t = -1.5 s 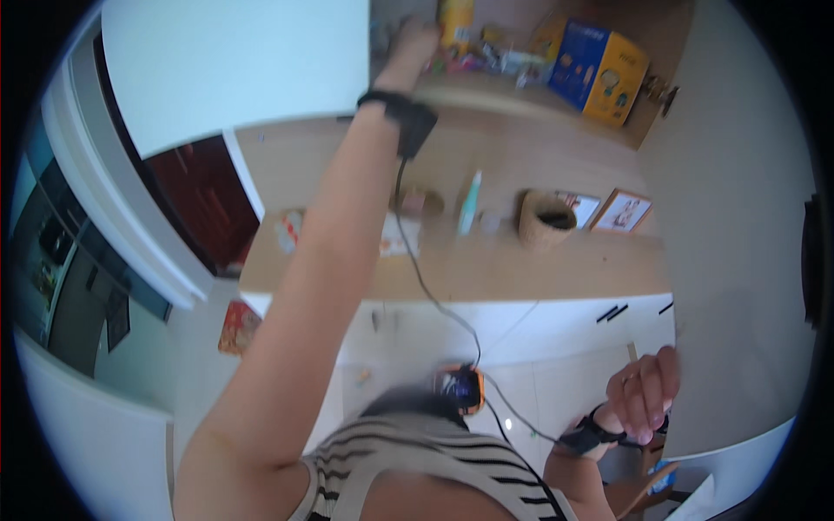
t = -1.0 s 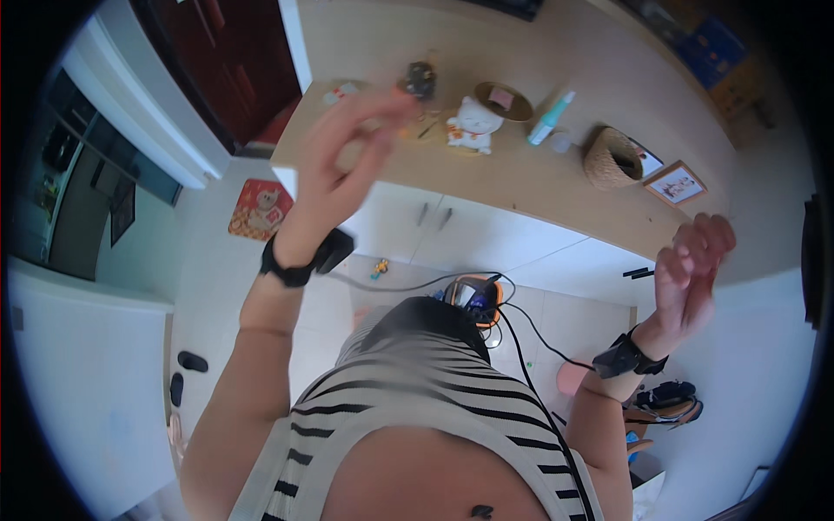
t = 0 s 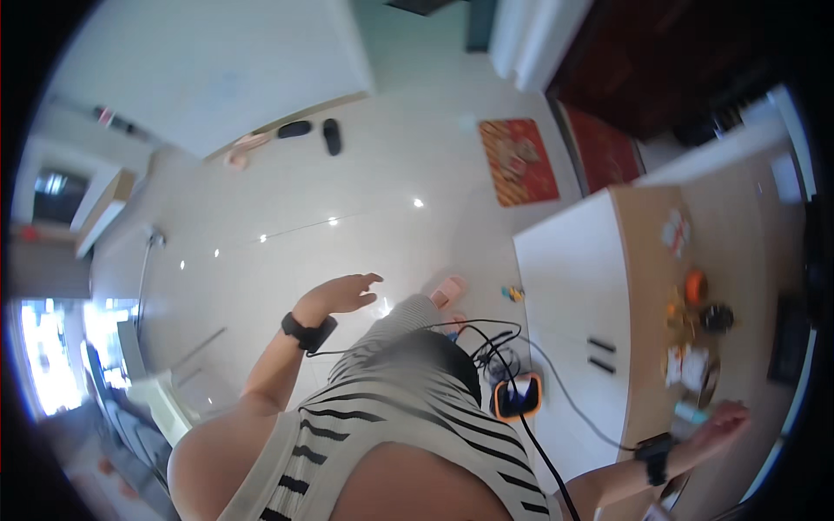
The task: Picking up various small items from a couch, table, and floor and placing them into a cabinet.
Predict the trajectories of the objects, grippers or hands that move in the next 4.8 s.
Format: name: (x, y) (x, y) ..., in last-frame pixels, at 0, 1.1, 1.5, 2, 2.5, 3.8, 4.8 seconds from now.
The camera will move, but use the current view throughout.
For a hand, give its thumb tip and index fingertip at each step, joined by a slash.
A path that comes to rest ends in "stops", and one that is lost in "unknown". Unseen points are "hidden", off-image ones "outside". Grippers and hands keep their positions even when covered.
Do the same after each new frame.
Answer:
left hand: (376, 296)/(380, 279) (211, 280)/(208, 276) (171, 279)/(174, 282) (137, 309)/(137, 312) (123, 338)/(126, 341) (127, 418)/(130, 419) (181, 469)/(187, 468)
right hand: (745, 409)/(739, 397) (291, 112)/(303, 104) (157, 154)/(157, 150) (133, 189)/(136, 185) (100, 243)/(100, 239) (93, 355)/(93, 350) (109, 415)/(109, 410)

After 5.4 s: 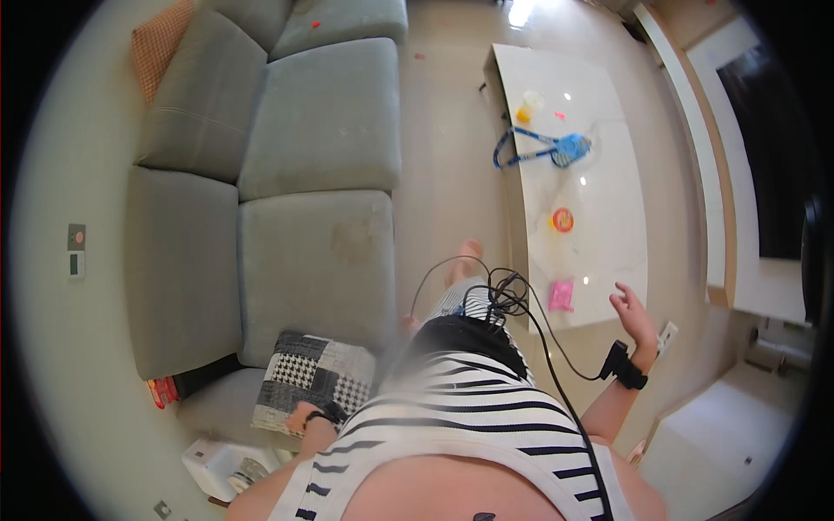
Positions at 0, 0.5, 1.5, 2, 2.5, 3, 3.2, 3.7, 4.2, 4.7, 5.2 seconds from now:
small red plastic piece: (315, 25) (315, 25) (315, 25) (315, 25) (338, 7) outside outside outside outside outside outside
left hand: (296, 403)/(285, 415) (307, 321)/(302, 326) (327, 59)/(322, 63) (329, 38)/(317, 42) (346, 20)/(343, 21) outside outside outside/(351, 1) outside outside outside
right hand: (611, 297)/(617, 284) (565, 130)/(565, 120) outside outside outside outside outside outside outside outside outside

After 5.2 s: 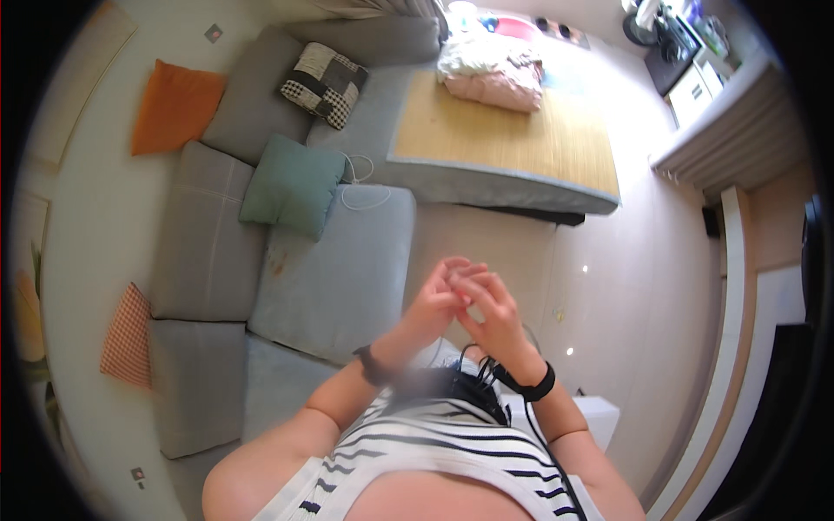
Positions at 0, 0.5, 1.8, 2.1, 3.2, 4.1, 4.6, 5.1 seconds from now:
small red plastic piece: (344, 235) (379, 193) (496, 149) (649, 258) (737, 447) (703, 353) (652, 368) (647, 361)
green cushion: (293, 186) (296, 181) (332, 132) (342, 141) (342, 141) (342, 141) hidden hidden
small colorful wrapper: (559, 317) (559, 317) (559, 317) (559, 317) (559, 317) (559, 317) (562, 317) (600, 327)
left hand: (466, 296)/(466, 261) (289, 199)/(280, 197) (321, 128)/(316, 116) (460, 249)/(463, 243) (738, 344)/(736, 346) (583, 348)/(577, 347) (565, 316)/(549, 319) (596, 326)/(597, 326)
right hand: (463, 301)/(462, 286) (417, 224)/(413, 215) (506, 186)/(516, 188) (619, 278)/(624, 278) (708, 450)/(709, 455) (687, 374)/(690, 368) (651, 379)/(649, 375) (638, 379)/(635, 374)

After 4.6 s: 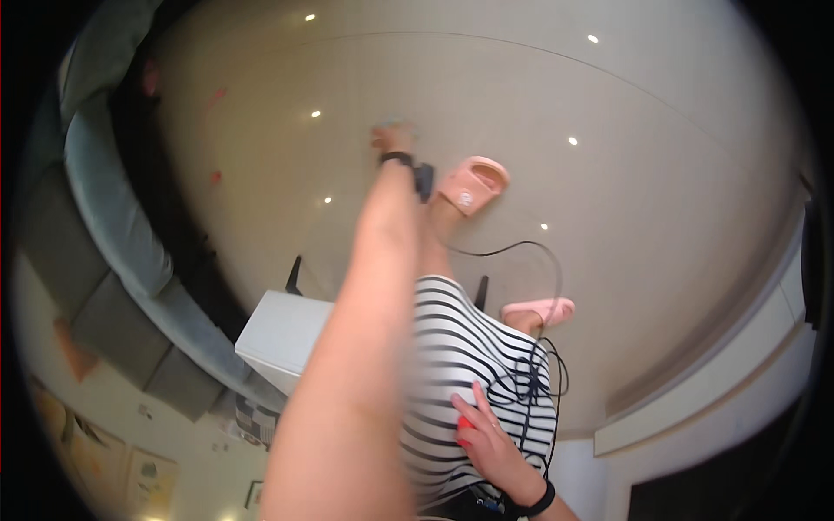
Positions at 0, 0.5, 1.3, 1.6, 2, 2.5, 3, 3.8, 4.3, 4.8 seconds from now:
small red plastic piece: (464, 425) (424, 410) hidden outside outside outside (504, 517) (474, 497) (457, 495) (434, 491)
small colorful wrapper: (394, 126) (418, 186) hidden outside outside outside (508, 516) (478, 496) (460, 495) (437, 490)
left hand: (403, 122)/(368, 130) (404, 182)/(410, 182) unknown
right hand: (459, 436)/(456, 428) (424, 416)/(422, 400) unknown

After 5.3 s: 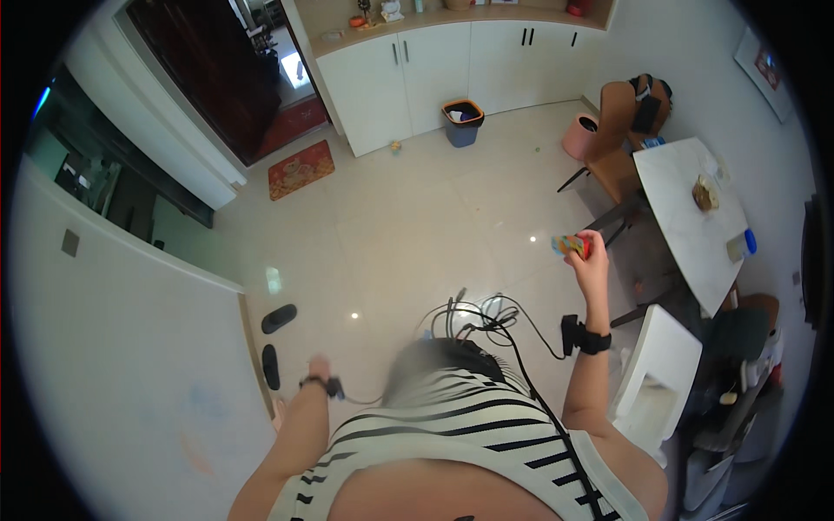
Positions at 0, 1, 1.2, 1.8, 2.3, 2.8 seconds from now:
left hand: (328, 367)/(327, 365) (281, 210)/(279, 211) (396, 285)/(398, 290) (517, 270)/(515, 276) (495, 349)/(497, 361) (526, 408)/(520, 405)
right hand: (575, 254)/(582, 238) (473, 96)/(474, 95) (477, 80)/(477, 90) (328, 148)/(330, 151) (310, 242)/(317, 238) (274, 481)/(269, 487)

